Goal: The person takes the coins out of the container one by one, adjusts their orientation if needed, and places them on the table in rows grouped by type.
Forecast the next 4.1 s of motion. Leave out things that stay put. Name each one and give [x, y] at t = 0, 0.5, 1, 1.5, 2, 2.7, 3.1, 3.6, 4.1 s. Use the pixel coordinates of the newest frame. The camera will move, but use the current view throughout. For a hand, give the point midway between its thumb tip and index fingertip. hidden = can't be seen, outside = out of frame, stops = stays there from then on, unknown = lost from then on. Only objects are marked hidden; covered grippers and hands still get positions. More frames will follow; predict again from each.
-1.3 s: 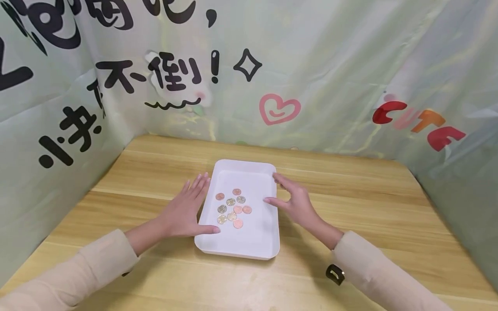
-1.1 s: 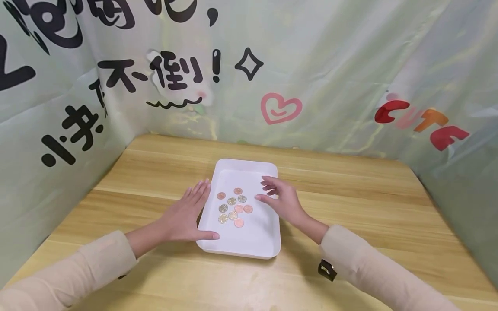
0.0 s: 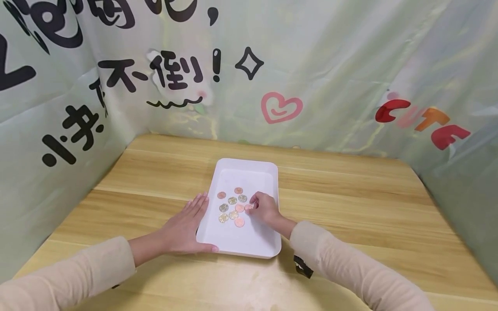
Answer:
copper coin: [248, 208] [248, 207] [250, 199] [274, 191] [287, 200] [287, 205] stops
right hand: [253, 209] [253, 208] [257, 200] [280, 193] [295, 201] [296, 206] [293, 195] [268, 194] [245, 213]

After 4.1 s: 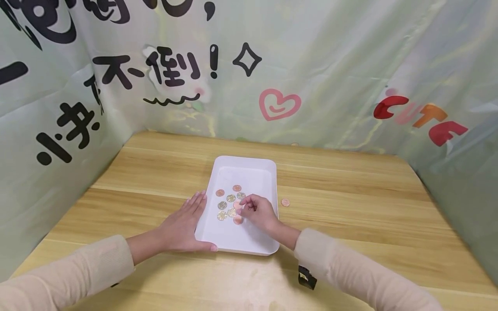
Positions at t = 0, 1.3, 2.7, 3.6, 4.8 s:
copper coin: [238, 220] [237, 219] [264, 202] [290, 200] [299, 204]
right hand: [243, 210] [243, 219] [272, 203] [299, 201] [307, 205]

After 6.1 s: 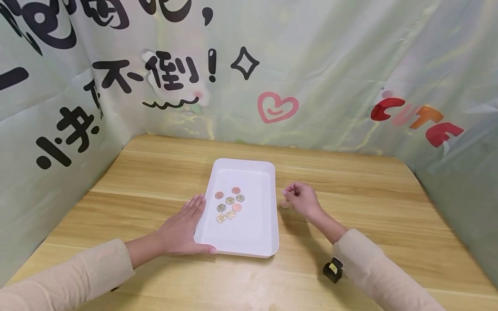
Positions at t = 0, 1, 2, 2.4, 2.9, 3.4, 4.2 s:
gold coin: [230, 215] [230, 215] [231, 215] [231, 215] [234, 214] [247, 204] [279, 210]
right hand: [289, 194] [244, 206] [234, 216] [235, 218] [241, 211] [254, 205] [287, 211]

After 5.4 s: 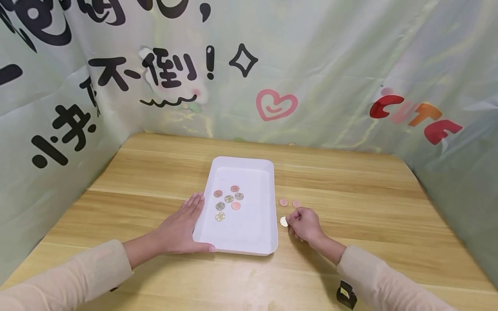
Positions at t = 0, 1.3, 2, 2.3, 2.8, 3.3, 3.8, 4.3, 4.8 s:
gold coin: [220, 217] [220, 217] [220, 215] [221, 216] [230, 210] [249, 205] [271, 208] [294, 216] [300, 224]
right hand: [293, 223] [231, 207] [224, 218] [226, 217] [238, 210] [257, 206] [278, 208] [301, 217] [309, 225]

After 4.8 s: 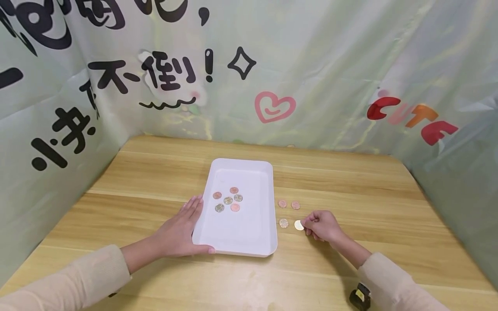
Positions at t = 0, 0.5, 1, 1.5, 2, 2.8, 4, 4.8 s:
copper coin: [235, 207] [235, 207] [235, 207] [235, 207] [235, 207] [236, 209] [271, 199] [303, 203]
right hand: [308, 226] [308, 225] [298, 206] [260, 193] [238, 204] [240, 209] [277, 201] [310, 203]

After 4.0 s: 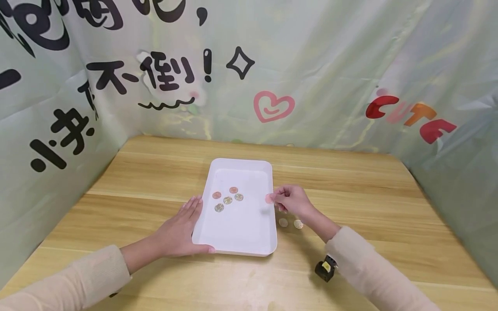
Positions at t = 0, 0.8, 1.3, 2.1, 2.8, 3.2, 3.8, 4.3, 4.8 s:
copper coin: [270, 199] [302, 202] [310, 206] stops
right hand: [277, 200] [309, 202] [318, 207] [313, 198] [281, 182] [260, 182] [242, 192] [241, 197] [244, 197]

